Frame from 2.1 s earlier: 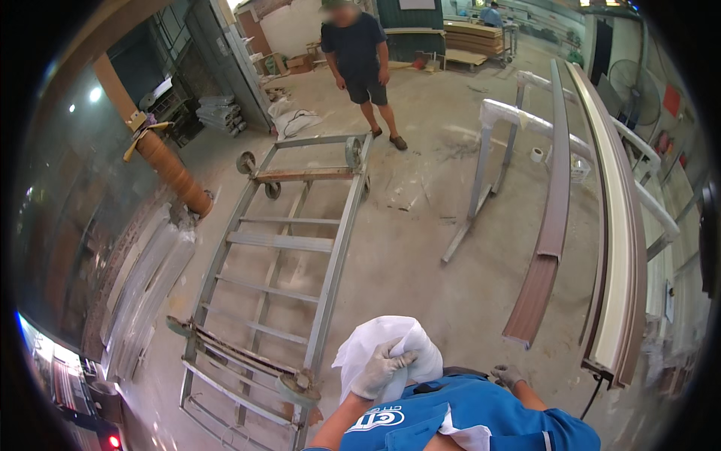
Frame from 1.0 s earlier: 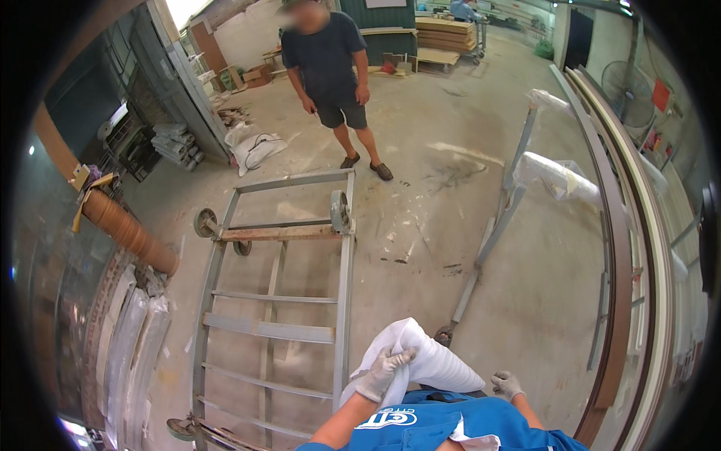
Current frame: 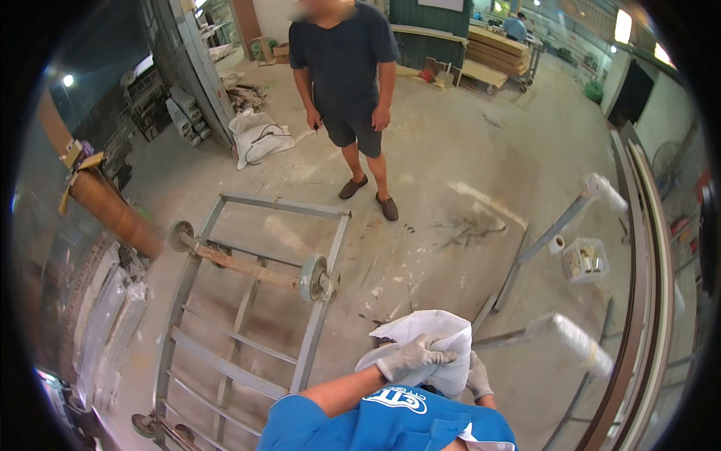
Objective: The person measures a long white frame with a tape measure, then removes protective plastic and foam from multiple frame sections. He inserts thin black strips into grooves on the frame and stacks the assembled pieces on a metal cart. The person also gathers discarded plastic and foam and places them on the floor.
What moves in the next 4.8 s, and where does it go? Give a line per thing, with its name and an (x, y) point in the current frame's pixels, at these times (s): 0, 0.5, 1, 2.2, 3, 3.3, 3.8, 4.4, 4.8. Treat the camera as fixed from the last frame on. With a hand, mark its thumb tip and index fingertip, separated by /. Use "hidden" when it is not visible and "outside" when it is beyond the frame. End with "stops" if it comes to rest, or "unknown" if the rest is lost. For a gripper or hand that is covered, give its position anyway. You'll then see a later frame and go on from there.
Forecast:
white foam wrapping sheet: (426, 344) (380, 266) (377, 242) (373, 256) (401, 267) (388, 265) (384, 261) (383, 257) (370, 255)
left hand: (456, 359)/(464, 344) (432, 259)/(431, 248) (450, 205)/(445, 196) (414, 248)/(414, 260) (448, 242)/(450, 253) (434, 248)/(434, 260) (429, 248)/(430, 259) (425, 246)/(425, 258) (404, 244)/(405, 263)
right hand: (453, 364)/(461, 350) (469, 293)/(471, 284) (478, 235)/(476, 228) (331, 196)/(324, 194) (262, 156)/(251, 142) (231, 114)/(222, 102) (228, 111)/(221, 99) (232, 110)/(223, 94) (330, 184)/(324, 187)

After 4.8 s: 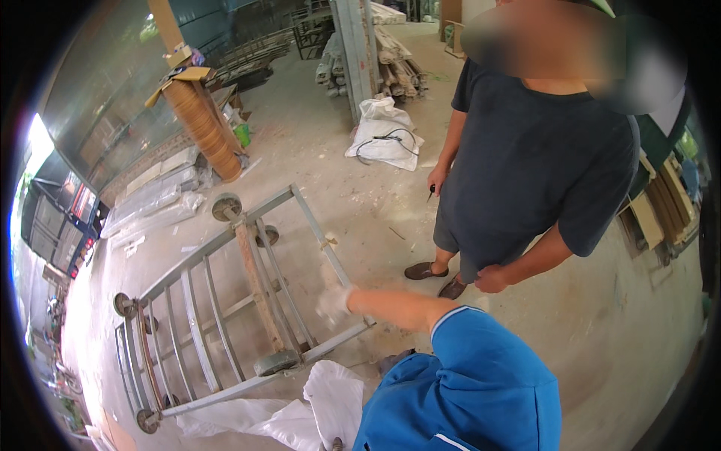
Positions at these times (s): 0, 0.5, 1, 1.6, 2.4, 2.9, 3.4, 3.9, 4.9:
white foam wrapping sheet: (310, 412) (312, 388) (326, 397) (290, 439) outside outside outside outside outside
left hand: (335, 438)/(333, 438) (337, 420)/(333, 419) (352, 439)/(347, 437) outside outside unknown
right hand: (336, 322)/(331, 317) (397, 348)/(392, 337) (314, 282)/(318, 273) (305, 353)/(297, 340) (351, 335)/(351, 314) (369, 427)/(346, 415) outside (370, 409)/(365, 413) (240, 388)/(222, 394)

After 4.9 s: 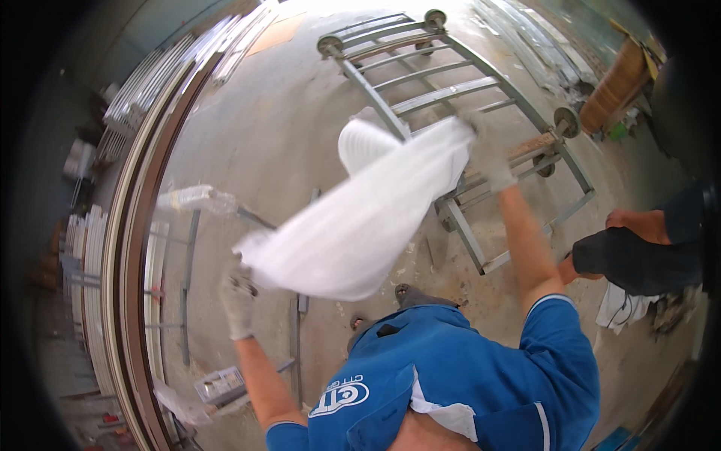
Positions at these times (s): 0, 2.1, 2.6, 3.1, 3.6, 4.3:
white foam wrapping sheet: (360, 220) (191, 373) (223, 353) (229, 250) (255, 234) (247, 204)
left hand: (245, 269)/(243, 259) outside outside (192, 338)/(191, 327) (229, 339)/(232, 334) (290, 442)/(294, 438)
right hand: (468, 134)/(458, 113) (119, 247)/(112, 243) (159, 252)/(158, 243) (174, 228)/(177, 219) (207, 223)/(205, 216) (288, 427)/(288, 419)

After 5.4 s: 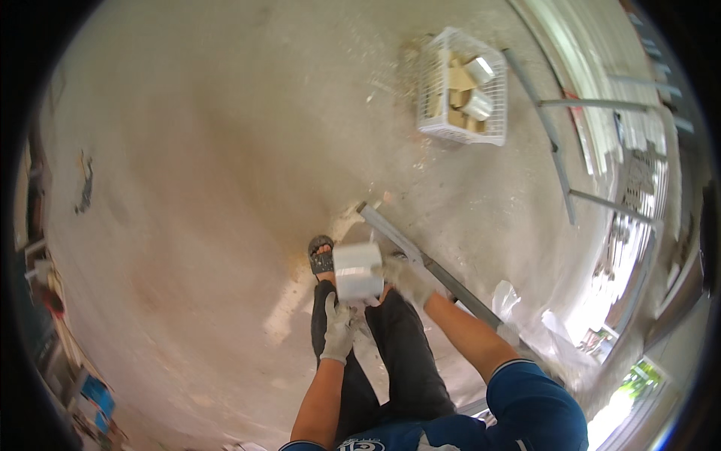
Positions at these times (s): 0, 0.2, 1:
roll of clear stretch film: (358, 272) (360, 327) (539, 422)
left hand: (346, 303)/(344, 291) (324, 349)/(347, 315) outside/(565, 419)
right hand: (372, 269)/(369, 256) (381, 356)/(383, 335) outside/(572, 438)

